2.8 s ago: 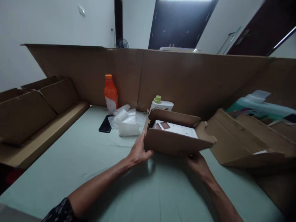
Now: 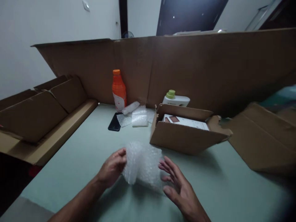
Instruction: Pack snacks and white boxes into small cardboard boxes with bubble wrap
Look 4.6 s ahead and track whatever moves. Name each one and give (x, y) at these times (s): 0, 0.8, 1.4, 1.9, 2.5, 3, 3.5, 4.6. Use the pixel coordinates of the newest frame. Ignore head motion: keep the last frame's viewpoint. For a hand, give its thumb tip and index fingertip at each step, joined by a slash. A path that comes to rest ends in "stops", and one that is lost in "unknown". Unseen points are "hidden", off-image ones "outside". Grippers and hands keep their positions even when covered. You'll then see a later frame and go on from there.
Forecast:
curled bubble wrap strip: (138, 163) outside (125, 168) (123, 166) (122, 173) (121, 174) (100, 160) (126, 169)
flat bubble wrap strip: (153, 174) (148, 170) (148, 170) (148, 170) (155, 173) (167, 175) outside (130, 210)
left hand: (128, 160)/(135, 153) (105, 199)/(107, 198) (102, 144)/(99, 135) (107, 158)/(103, 139) (87, 156)/(91, 146) (118, 176)/(121, 155) (136, 190)/(140, 169) (123, 138)/(125, 133)
right hand: (163, 181)/(162, 159) outside (145, 170)/(145, 167) (138, 172)/(138, 167) (159, 167)/(159, 158) (192, 186)/(190, 180) (189, 213)/(186, 198) (144, 198)/(147, 188)

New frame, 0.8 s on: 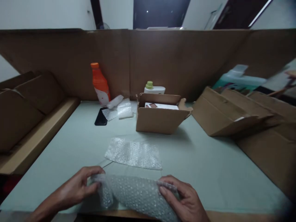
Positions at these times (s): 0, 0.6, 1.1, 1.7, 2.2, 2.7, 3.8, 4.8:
curled bubble wrap strip: (132, 194) (116, 153) (115, 152) (114, 157) (113, 157) (91, 149) (117, 150) (122, 171)
flat bubble wrap strip: (134, 154) (134, 154) (134, 154) (142, 150) (149, 146) (147, 176) (123, 180) (124, 178)
left hand: (101, 180)/(103, 180) (91, 137)/(86, 130) (98, 149)/(92, 133) (77, 150)/(80, 141) (111, 159)/(112, 142) (126, 164)/(129, 149) (111, 129)/(113, 124) outside/(120, 193)
right hand: (161, 184)/(158, 190) (134, 150)/(134, 149) (128, 153)/(129, 150) (146, 147)/(146, 140) (168, 150)/(167, 148) (167, 169)/(165, 161) (136, 172)/(137, 165) (143, 215)/(131, 213)

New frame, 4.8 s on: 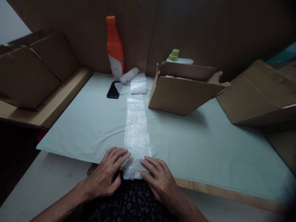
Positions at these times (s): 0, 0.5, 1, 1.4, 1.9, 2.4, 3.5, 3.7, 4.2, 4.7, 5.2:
cardboard box holding a white carton: (184, 90) (184, 90) (184, 90) (184, 90) (184, 90) (184, 90) (184, 90) (184, 90) (184, 90) (184, 90) (182, 101)
curled bubble wrap strip: (137, 136) (138, 137) (137, 138) (137, 123) (135, 129) (135, 131) (142, 151) (136, 147) (155, 142) (198, 136) outside
flat bubble wrap strip: (137, 142) (139, 143) (139, 143) (139, 128) (137, 133) (137, 134) (142, 151) (137, 147) (154, 142) (195, 138) outside
left hand: (115, 173)/(131, 154) (132, 162)/(140, 154) (134, 156)/(139, 155) (132, 134)/(134, 131) (131, 153)/(138, 141) (132, 152)/(136, 140) (136, 149)/(137, 137) (135, 147)/(133, 133) (148, 153)/(145, 132) (166, 107)/(172, 87) (158, 102)/(162, 105)
right hand: (150, 175)/(139, 171) (156, 175)/(149, 162) (154, 169)/(148, 152) (160, 157)/(154, 148) (147, 148)/(139, 145) (145, 151)/(138, 145) (153, 142)/(152, 132) (147, 145)/(145, 146) (156, 145)/(151, 141) (206, 140)/(200, 132) outside

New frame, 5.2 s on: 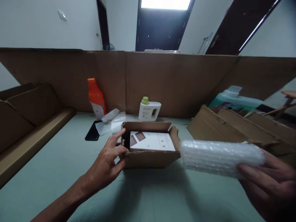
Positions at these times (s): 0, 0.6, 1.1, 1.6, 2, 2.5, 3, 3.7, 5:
cardboard box holding a white carton: (150, 147) (148, 154) (147, 152) (146, 152) (146, 151) (177, 167) (122, 157) (91, 151) (49, 104)
curled bubble wrap strip: (221, 158) (130, 136) (120, 141) (121, 143) (123, 144) (123, 144) (123, 144) (123, 144) hidden
flat bubble wrap strip: (221, 158) (130, 136) (120, 141) (121, 143) (123, 144) (123, 144) (123, 144) (123, 144) hidden
left hand: (124, 155)/(129, 158) (116, 161)/(122, 158) (117, 161)/(123, 156) (117, 161)/(125, 153) (105, 172)/(98, 151) (144, 195)/(133, 156) (85, 195)/(76, 159) (55, 201)/(44, 162) (57, 129)/(42, 122)
right hand: (230, 159)/(228, 147) (132, 131)/(137, 132) (119, 140)/(123, 136) (117, 143)/(122, 141) (192, 156)/(192, 154) (185, 185)/(187, 180) (143, 174)/(145, 159) (105, 162)/(110, 152) (76, 159)/(74, 150)

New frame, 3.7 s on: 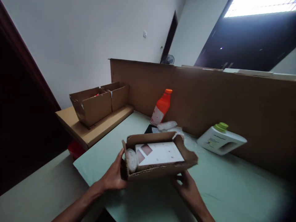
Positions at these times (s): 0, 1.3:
cardboard box holding a white carton: (158, 158) (127, 102)
left hand: (131, 184)/(125, 147) (125, 122)/(118, 113)
right hand: (170, 176)/(171, 168) (137, 154)/(136, 146)

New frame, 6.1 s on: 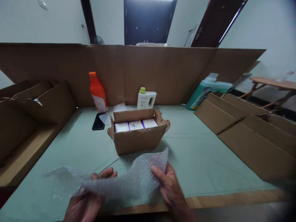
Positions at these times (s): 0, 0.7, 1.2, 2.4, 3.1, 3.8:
cardboard box holding purple-and-white packs: (138, 131) (132, 133) (142, 124) stops
clear bubble wrap sheet: (116, 182) (143, 168) (144, 163) (129, 168) (127, 164) (129, 169)
left hand: (90, 175)/(97, 175) (124, 148)/(118, 140) (121, 160)/(122, 146) (123, 165)/(117, 153) (120, 174)/(126, 168) (109, 171)/(108, 170)
right hand: (150, 165)/(149, 159) (155, 146)/(155, 133) (162, 150)/(160, 142) (129, 183)/(126, 162) (129, 169)/(125, 163) (141, 161)/(146, 164)

